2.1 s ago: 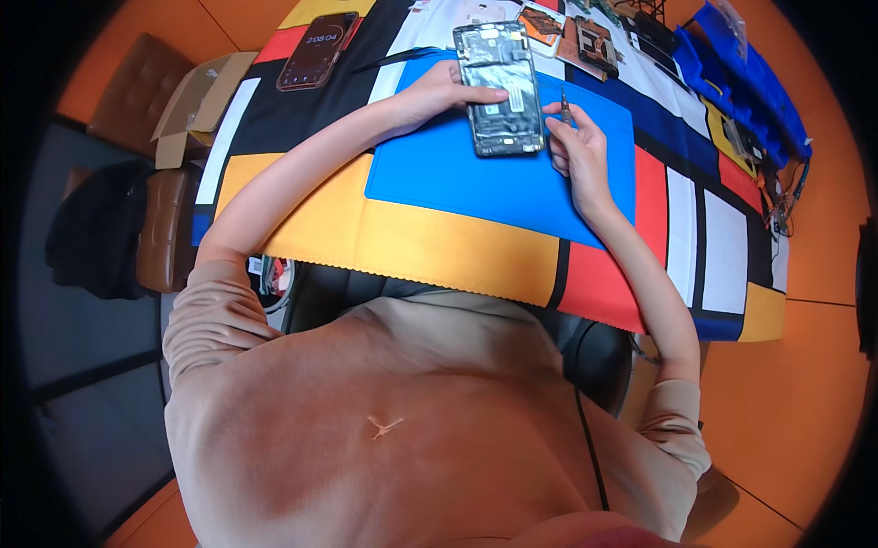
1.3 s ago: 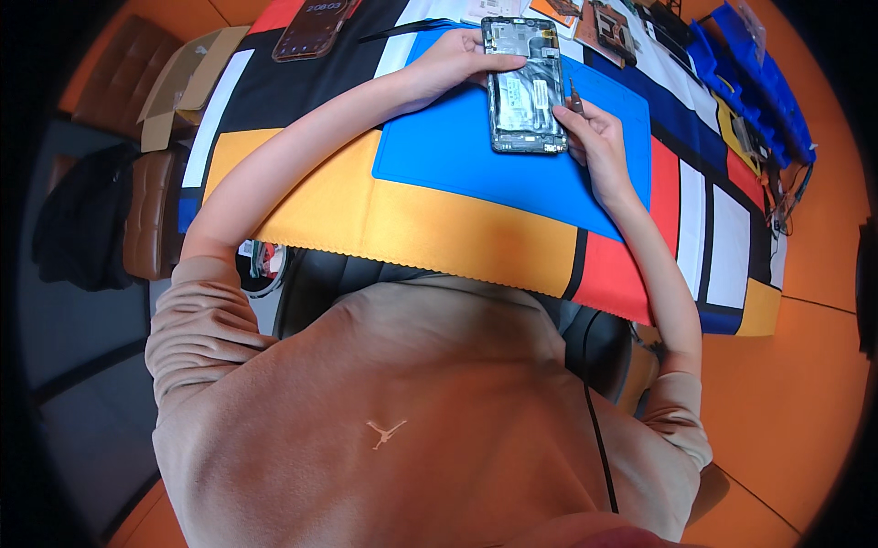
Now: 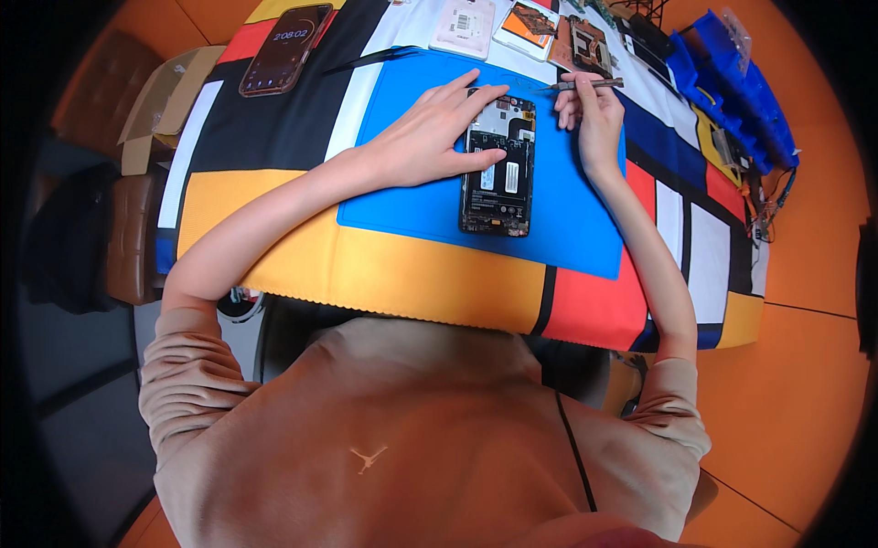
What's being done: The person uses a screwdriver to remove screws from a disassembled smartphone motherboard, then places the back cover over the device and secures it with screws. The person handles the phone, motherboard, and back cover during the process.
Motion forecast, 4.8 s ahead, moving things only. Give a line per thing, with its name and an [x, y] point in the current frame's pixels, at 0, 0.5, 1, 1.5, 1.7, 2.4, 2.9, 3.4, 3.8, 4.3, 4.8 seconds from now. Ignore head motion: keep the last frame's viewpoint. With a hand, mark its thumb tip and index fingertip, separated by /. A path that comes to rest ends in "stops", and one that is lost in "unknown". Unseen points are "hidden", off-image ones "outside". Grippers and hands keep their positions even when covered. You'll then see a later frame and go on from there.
metal precision screwdriver: [583, 85] [571, 92] [570, 98] [548, 98] [549, 98] [549, 96] [548, 97] [547, 98] [546, 98] [546, 97] [582, 94]
left hand: [497, 158]/[503, 89] [494, 145]/[510, 100] [490, 140]/[496, 103] [485, 128]/[485, 113] [486, 125]/[483, 114] [484, 122]/[483, 112] [485, 126]/[483, 112] [484, 122]/[482, 113] [483, 122]/[481, 113] [483, 123]/[481, 112] [486, 119]/[489, 105]
right hand: [581, 74]/[560, 76] [569, 84]/[548, 84] [573, 89]/[549, 94] [548, 93]/[518, 98] [548, 93]/[519, 98] [547, 93]/[518, 96] [547, 93]/[516, 97] [548, 94]/[517, 97] [547, 93]/[517, 99] [547, 95]/[516, 98] [578, 88]/[559, 94]

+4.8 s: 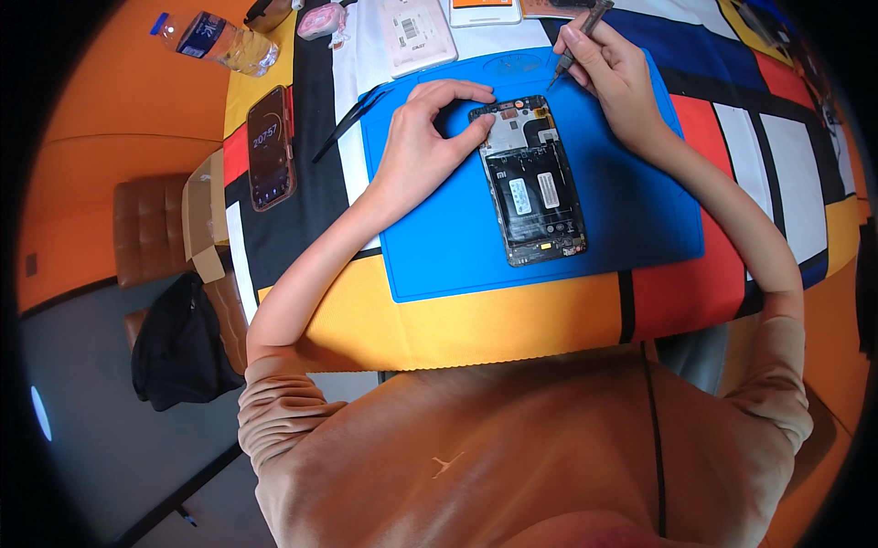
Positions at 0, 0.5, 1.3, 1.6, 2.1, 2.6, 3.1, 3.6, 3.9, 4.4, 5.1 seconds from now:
metal precision screwdriver: [579, 40] [539, 91] [529, 37] [546, 39] [525, 37] [533, 22] [540, 22] [542, 29] [538, 34] stops
phone motherboard: hidden hidden hidden outside outside outside [456, 102] [497, 126] [501, 123] [524, 123] [519, 129]
left hand: [493, 122]/[489, 101] [491, 122]/[493, 102] [472, 104]/[489, 90] [469, 109]/[487, 96] outside outside [447, 106]/[465, 57] [517, 148]/[477, 76] [513, 154]/[476, 61] [512, 152]/[490, 72] [502, 150]/[505, 109]
right hand: [569, 36]/[555, 51] [519, 110]/[508, 105] [520, 34]/[510, 49] [523, 38]/[517, 52] [504, 33]/[502, 48] [519, 8]/[509, 32] [526, 8]/[513, 31] [530, 9]/[521, 21] stops

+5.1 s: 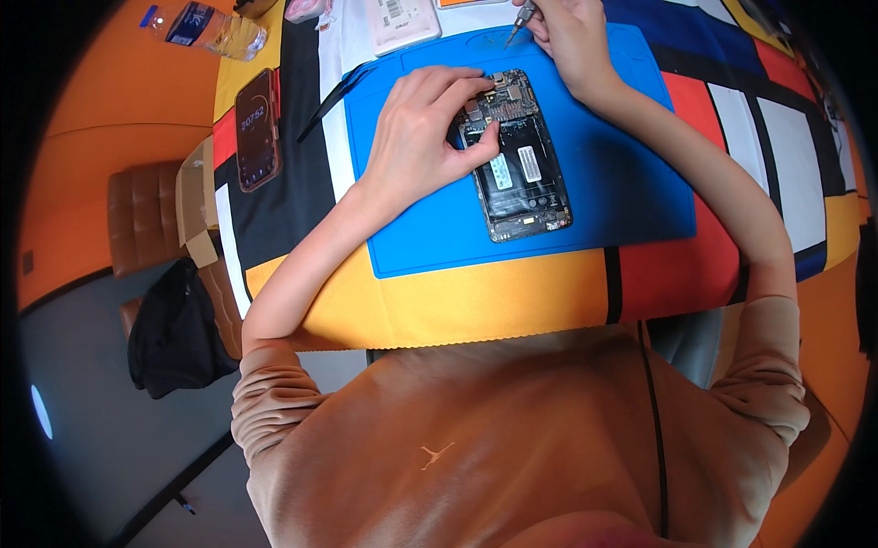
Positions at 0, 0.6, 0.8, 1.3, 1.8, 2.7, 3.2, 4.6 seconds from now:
metal precision screwdriver: [524, 15] [525, 18] [532, 19] [559, 15] [551, 18] [555, 21] [545, 28] [548, 28]
left hand: [487, 126]/[489, 84] [492, 126]/[505, 86] [499, 124]/[506, 85] [502, 119]/[510, 80] [502, 118]/[511, 79] [507, 115]/[510, 78] [511, 115]/[510, 77] [521, 113]/[514, 72]
right hand: outside outside/[522, 4] outside/[527, 8] [546, 11]/[540, 29] [539, 14]/[536, 30] [540, 17]/[538, 30] [526, 31]/[524, 37] [535, 29]/outside

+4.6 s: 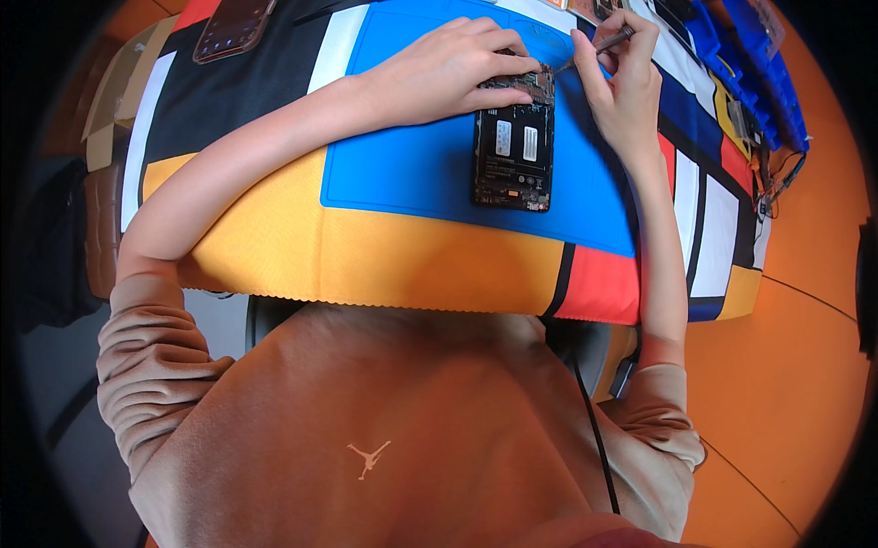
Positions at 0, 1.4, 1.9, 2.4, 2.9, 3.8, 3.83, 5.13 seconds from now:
metal precision screwdriver: [594, 51] [596, 50] [599, 48] [599, 48] [595, 39] [598, 52] [600, 52] [566, 56]
left hand: [526, 102]/[535, 67] [519, 101]/[531, 70] [515, 99]/[531, 70] [507, 99]/[529, 70] [511, 99]/[525, 68] [504, 99]/[522, 67] [505, 100]/[523, 67] [497, 78]/[493, 67]
right hand: [582, 45]/[603, 27] [582, 40]/[607, 26] [583, 40]/[610, 26] [578, 40]/[605, 30] [609, 38]/[627, 44] [600, 45]/[620, 46] [601, 45]/[622, 47] [562, 46]/[584, 47]

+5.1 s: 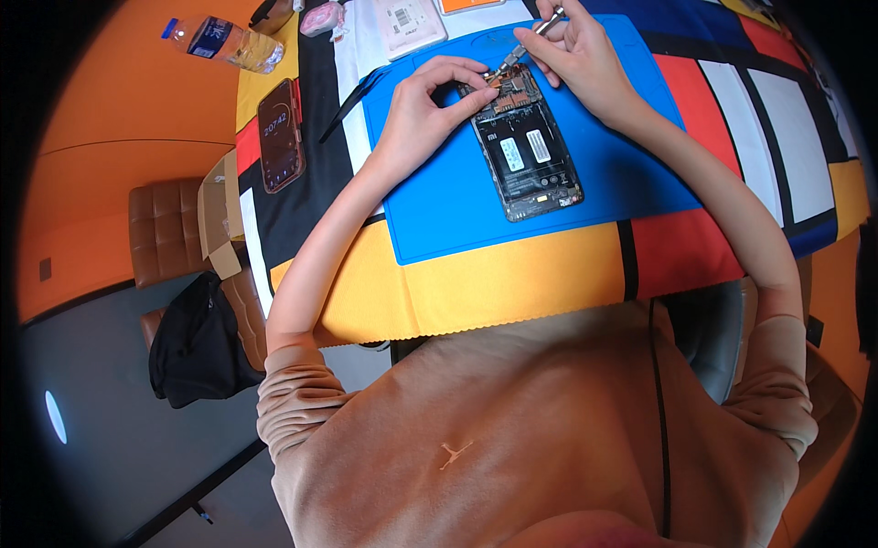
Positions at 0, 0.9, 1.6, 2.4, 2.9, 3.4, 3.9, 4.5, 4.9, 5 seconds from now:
metal precision screwdriver: [528, 42] [527, 44] [562, 38] [553, 41] [544, 38] stops
left hand: [491, 99]/[485, 90] [488, 100]/[483, 87] [501, 110]/[506, 79] stops
right hand: [517, 37]/[535, 24] [516, 42]/[529, 22] [549, 27]/[568, 12] [532, 53]/[539, 30] [526, 48]/[527, 24] [530, 50]/[526, 22] [526, 47]/[518, 18] [528, 47]/[525, 23] [529, 52]/[526, 21] [530, 53]/[525, 24]

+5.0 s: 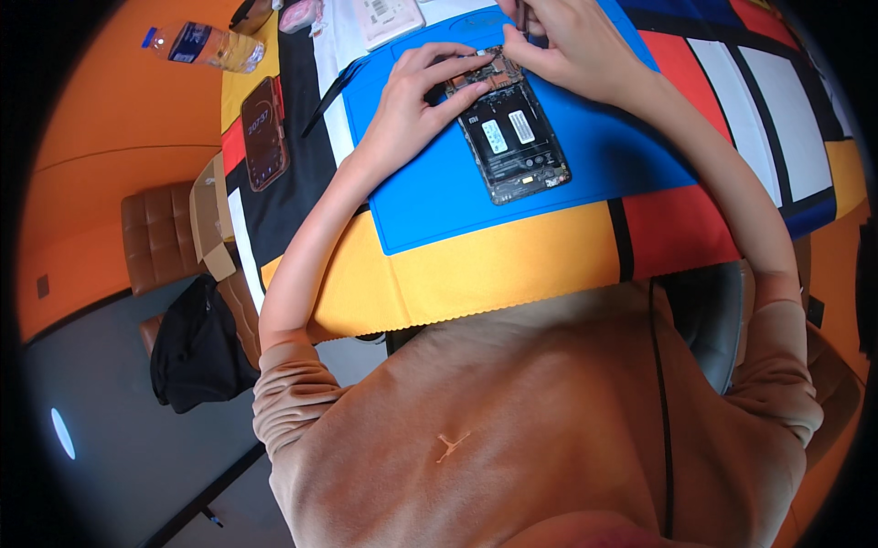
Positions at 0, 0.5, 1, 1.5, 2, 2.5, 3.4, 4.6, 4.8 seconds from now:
metal precision screwdriver: [521, 18] [535, 15] [515, 3] outside [525, 6] [511, 26] [524, 13] [532, 18] [533, 17]
left hand: [485, 93]/[488, 62] [482, 92]/[487, 61] [484, 93]/[488, 62] [478, 86]/[480, 57] [470, 78]/[471, 59] [469, 81]/[464, 71] [477, 84]/[470, 53] [484, 90]/[478, 54] [485, 91]/[478, 54]
right hand: [510, 35]/[504, 5] [519, 8]/outside outside outside outside [507, 31]/[527, 15] outside stops

